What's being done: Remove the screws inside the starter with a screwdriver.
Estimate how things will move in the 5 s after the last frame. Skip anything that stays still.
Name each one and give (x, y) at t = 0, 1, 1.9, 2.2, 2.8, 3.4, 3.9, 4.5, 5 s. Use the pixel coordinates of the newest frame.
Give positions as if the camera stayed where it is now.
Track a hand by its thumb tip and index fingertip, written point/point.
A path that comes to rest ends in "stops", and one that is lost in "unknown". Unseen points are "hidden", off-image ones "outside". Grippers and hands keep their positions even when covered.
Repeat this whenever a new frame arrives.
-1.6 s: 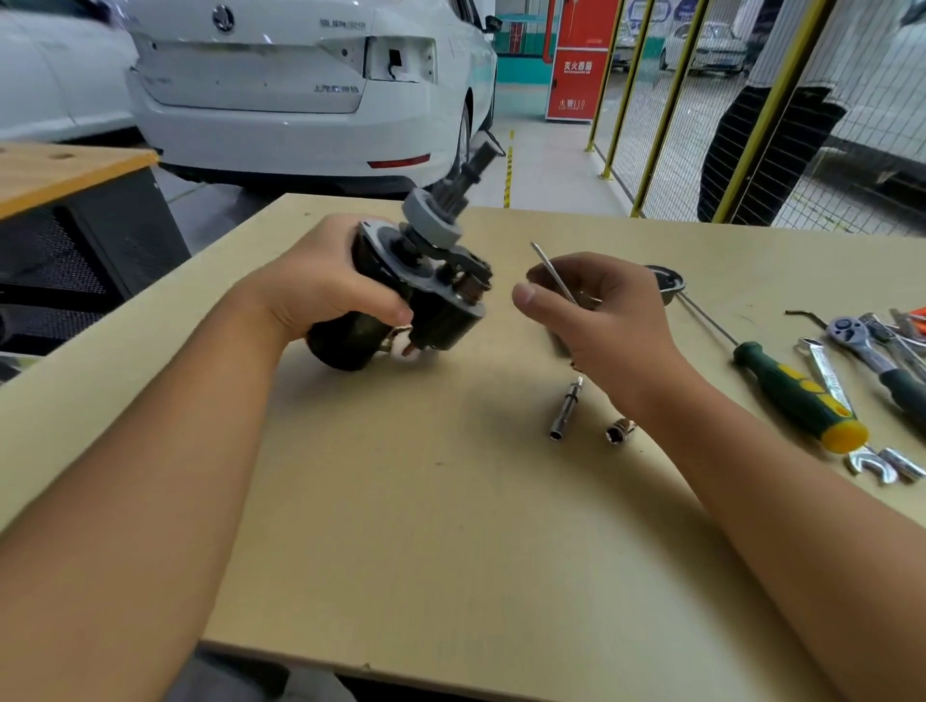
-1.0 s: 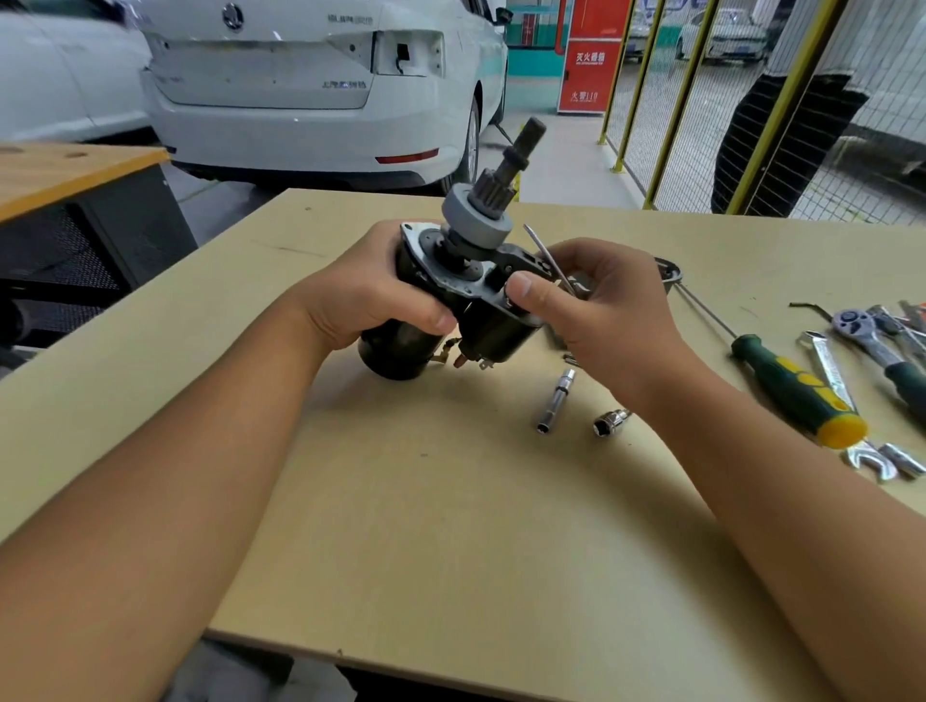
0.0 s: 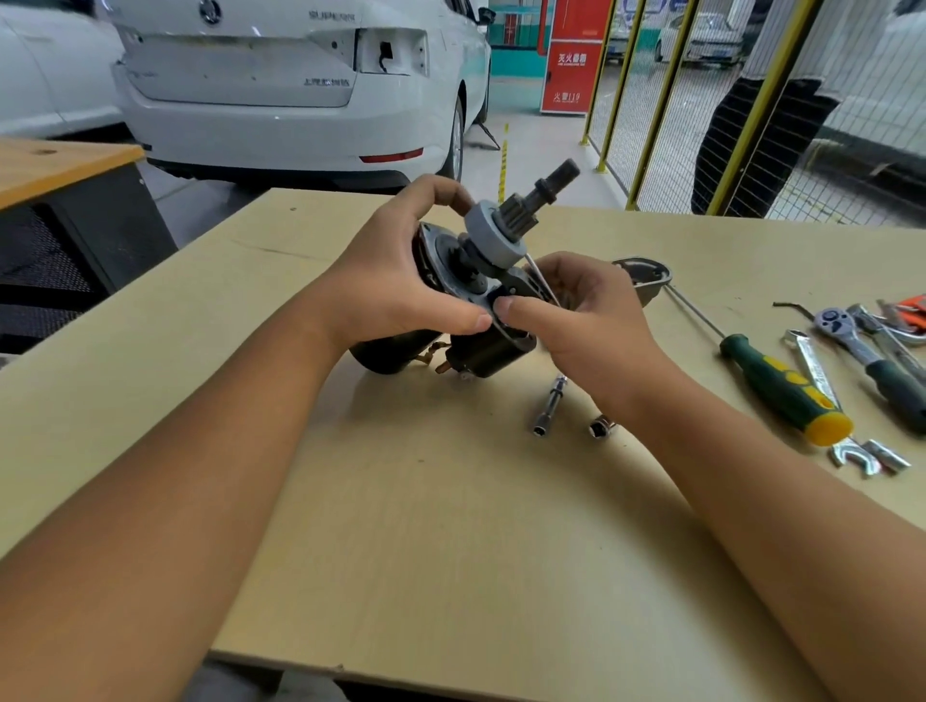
black starter motor: (456, 278) (464, 276) (487, 288) (481, 285) (490, 289) (485, 284) (467, 280) stops
long silver hex key: (551, 295) (584, 287) (601, 308) (591, 313) (594, 317) (573, 340) (660, 353) (663, 374) (666, 375)
shorter silver hex key: hidden (625, 386) (625, 386) (625, 386) (625, 386) (625, 386) (625, 386) (627, 382) (619, 362)
left hand: (478, 317)/(474, 211) (498, 328)/(474, 223) (506, 354)/(499, 227) (504, 347)/(494, 225) (504, 356)/(500, 229) (516, 344)/(495, 226) (497, 330)/(476, 225) (497, 333)/(479, 221) (506, 297)/(476, 227)
right hand: (501, 302)/(509, 294) (572, 290)/(562, 287) (584, 310)/(571, 305) (573, 314)/(562, 308) (580, 321)/(570, 322) (558, 345)/(547, 345) (635, 358)/(641, 345) (644, 386)/(674, 385) (648, 354)/(648, 362)

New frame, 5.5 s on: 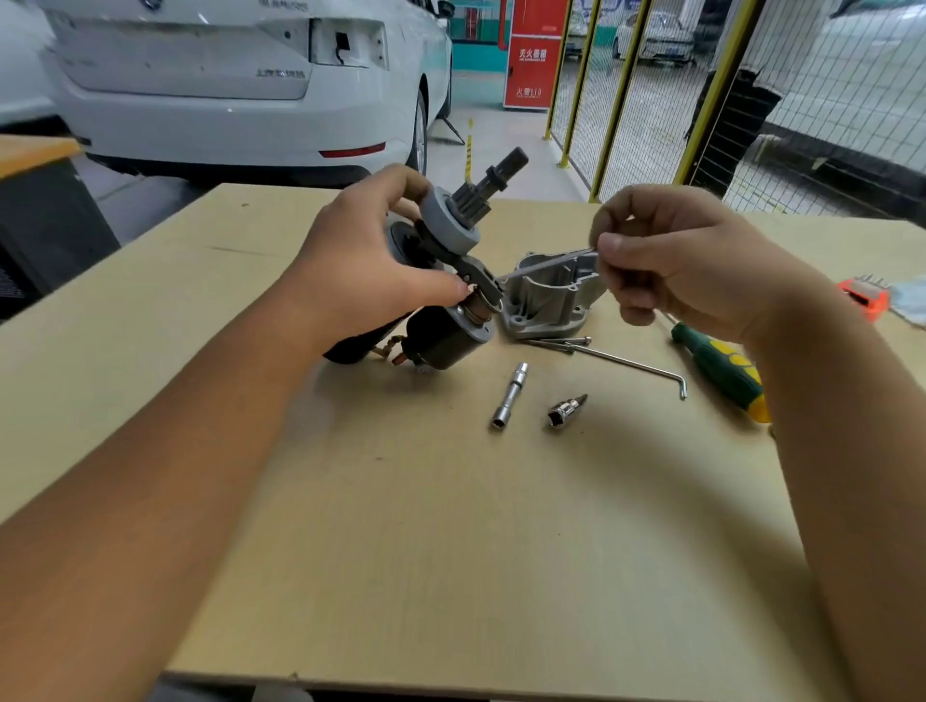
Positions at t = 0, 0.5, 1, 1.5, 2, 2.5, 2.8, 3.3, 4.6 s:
shorter silver hex key: (572, 255) (563, 262) (530, 277) (527, 274) (524, 269) (522, 269) (519, 257) (517, 273) (527, 264)
left hand: (466, 284)/(442, 207) (471, 295)/(453, 217) (469, 298)/(449, 226) (468, 292)/(451, 226) (457, 294)/(450, 227) (457, 290)/(456, 226) (451, 270)/(463, 225) (449, 279)/(458, 226) (459, 300)/(449, 235)
right hand: (601, 249)/(596, 253) (570, 258)/(577, 273) (531, 272)/(537, 278) (526, 264)/(532, 269) (521, 253)/(530, 261) (520, 261)/(527, 263) (505, 255)/(516, 266) (517, 262)/(520, 272) (524, 245)/(523, 255)

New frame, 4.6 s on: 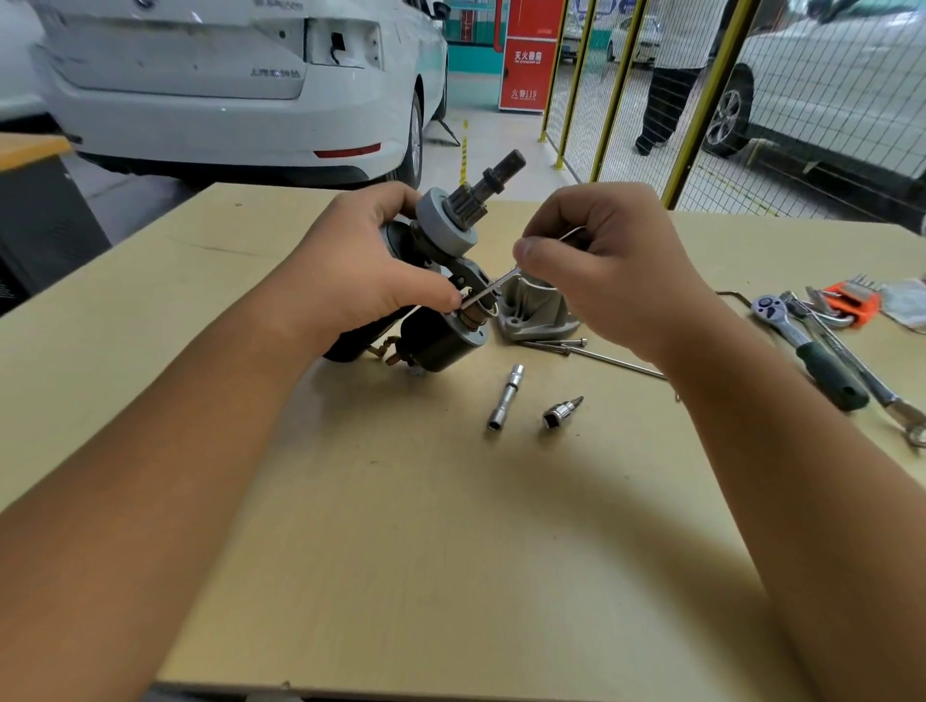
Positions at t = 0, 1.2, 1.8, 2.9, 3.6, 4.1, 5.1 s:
right hand: (522, 246)/(520, 256) (517, 252)/(524, 267) (517, 252)/(518, 265) (508, 275)/(520, 281) (498, 278)/(513, 288) (490, 275)/(507, 287) (494, 269)/(507, 278)

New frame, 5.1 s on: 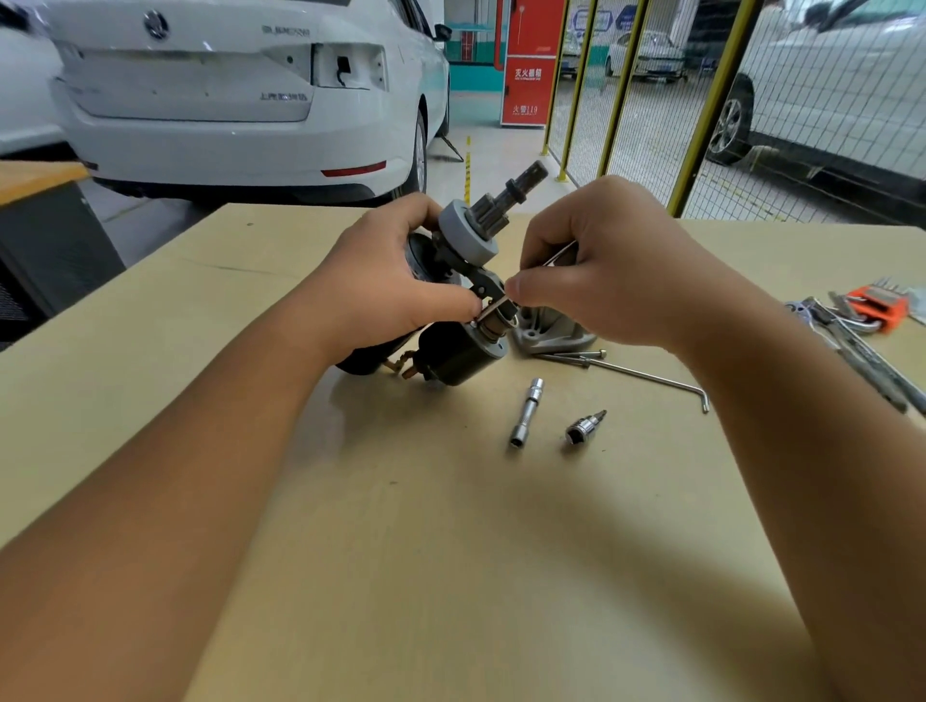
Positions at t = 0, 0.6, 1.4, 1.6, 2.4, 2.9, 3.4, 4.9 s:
black starter motor: (441, 284) (441, 284) (442, 284) (441, 286) (459, 301) (387, 342) (371, 359) (365, 347)
shorter silver hex key: (527, 282) (531, 285) (533, 285) (532, 284) (537, 284) (466, 339) (454, 368) (458, 379)
left hand: (477, 302)/(466, 244) (469, 302)/(468, 243) (473, 305)/(464, 243) (472, 307)/(469, 242) (508, 263)/(479, 245) (445, 311)/(424, 297) (432, 290)/(418, 268) (362, 411)/(339, 365)
right hand: (513, 282)/(526, 291) (512, 291)/(519, 290) (513, 287)/(524, 294) (513, 292)/(525, 294) (516, 284)/(531, 294) (463, 336)/(472, 356) (463, 369)/(491, 387) (481, 376)/(485, 382)

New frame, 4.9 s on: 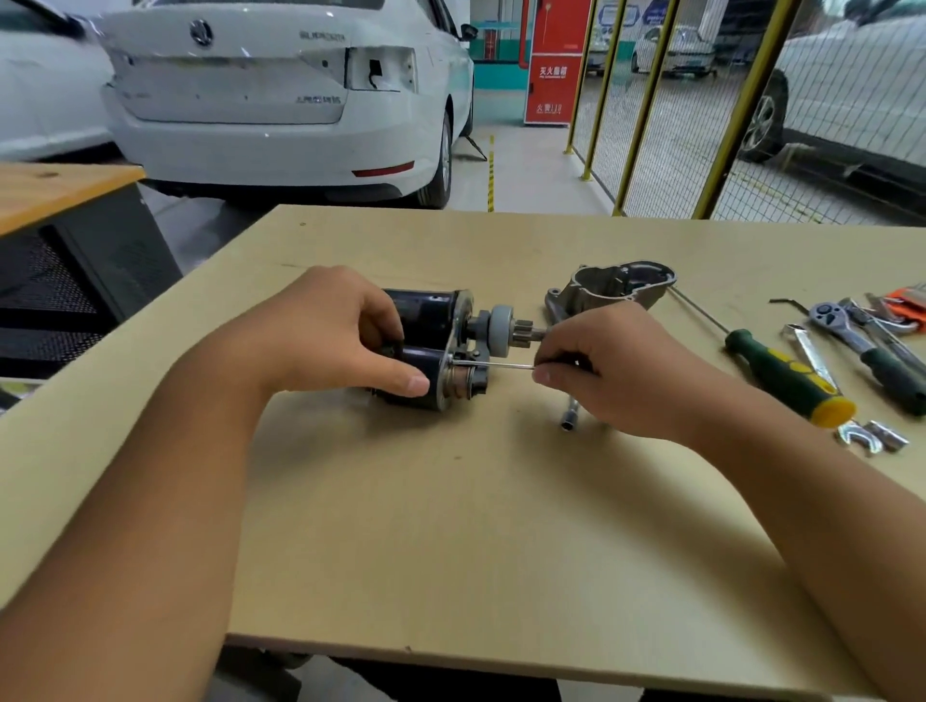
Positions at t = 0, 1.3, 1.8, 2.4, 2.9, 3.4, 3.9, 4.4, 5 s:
black starter motor: (431, 337) (460, 333) (461, 337) (453, 341) stops
shorter silver hex key: (521, 366) (634, 362) (636, 378) stops
green and yellow screwdriver: hidden hidden (776, 352) (654, 371) (649, 361) (653, 368) (659, 369) (661, 369) (659, 357)
left hand: (432, 393)/(407, 354) (504, 392)/(490, 357) (488, 420)/(497, 346) (466, 406)/(481, 352) (475, 383)/(480, 350) (471, 345)/(482, 347) stops
right hand: (534, 366)/(536, 371) (634, 365)/(637, 359) (748, 354)/(791, 352) (661, 378)/(647, 371) (656, 368)/(640, 350) (661, 374)/(642, 355) (668, 378)/(639, 356) (670, 379)/(644, 354) (668, 375)/(637, 351)

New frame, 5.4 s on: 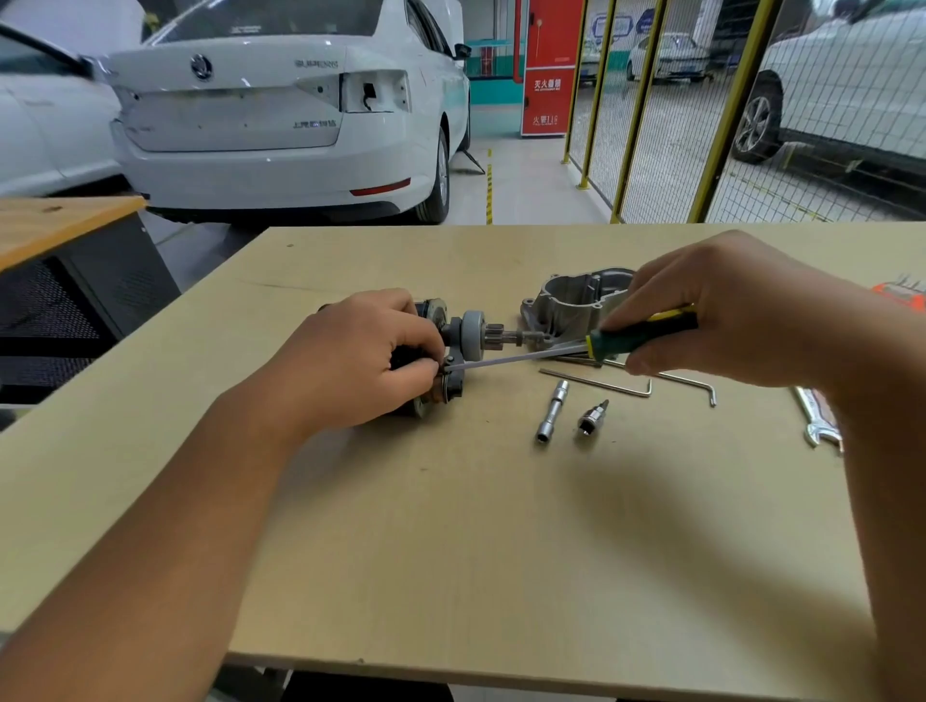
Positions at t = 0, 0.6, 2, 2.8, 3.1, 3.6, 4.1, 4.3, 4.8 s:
green and yellow screwdriver: (603, 346) (596, 353) (592, 347) (592, 347) (589, 351) (590, 348) (587, 356) (592, 346) (592, 347)
left hand: (431, 357)/(448, 363) (438, 361)/(450, 364) (435, 359)/(443, 365) (422, 418)/(441, 363) stops
right hand: (625, 371)/(588, 330) (612, 362)/(586, 344) (600, 356)/(567, 331) (640, 321)/(648, 338) (642, 338)/(648, 329) (637, 335)/(661, 330) (639, 336)/(653, 338) (648, 326)/(663, 329) (644, 329)/(664, 332)

